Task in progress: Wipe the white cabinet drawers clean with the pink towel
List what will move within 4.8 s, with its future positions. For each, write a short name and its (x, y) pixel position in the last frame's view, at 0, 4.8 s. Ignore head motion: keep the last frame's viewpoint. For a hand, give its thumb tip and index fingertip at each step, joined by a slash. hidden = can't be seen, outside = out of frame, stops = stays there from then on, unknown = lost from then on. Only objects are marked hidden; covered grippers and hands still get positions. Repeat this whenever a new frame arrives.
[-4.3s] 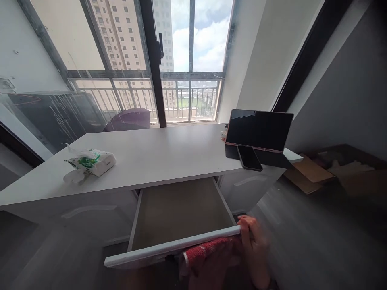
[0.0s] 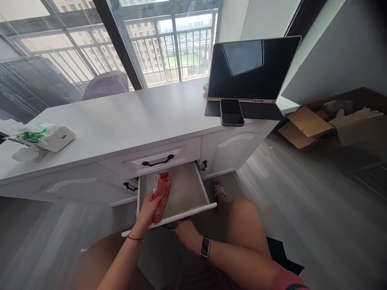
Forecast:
pink towel: (161, 196) (137, 213)
left hand: (166, 193)/(165, 188) (132, 227)/(141, 212)
right hand: (179, 230)/(177, 231) (203, 212)/(202, 207)

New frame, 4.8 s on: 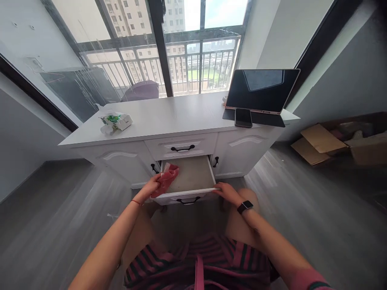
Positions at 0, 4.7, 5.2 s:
pink towel: (166, 179) hidden (176, 202)
white drawer with black handle: (184, 188) (186, 179) (185, 172)
right hand: (213, 190)/(212, 188) (188, 192)/(185, 190) (186, 179)/(185, 179)

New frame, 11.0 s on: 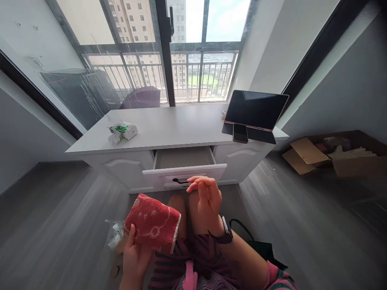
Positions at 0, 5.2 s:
pink towel: (154, 223) (174, 161)
left hand: (134, 227)/(144, 214) (172, 165)/(175, 164)

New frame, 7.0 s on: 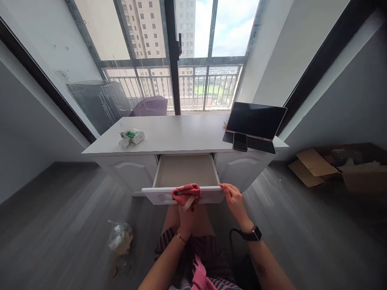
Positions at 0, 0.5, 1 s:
pink towel: (186, 194) (212, 198) (166, 203)
left hand: (194, 201)/(195, 196) (215, 210)/(223, 205) (167, 213)/(177, 207)

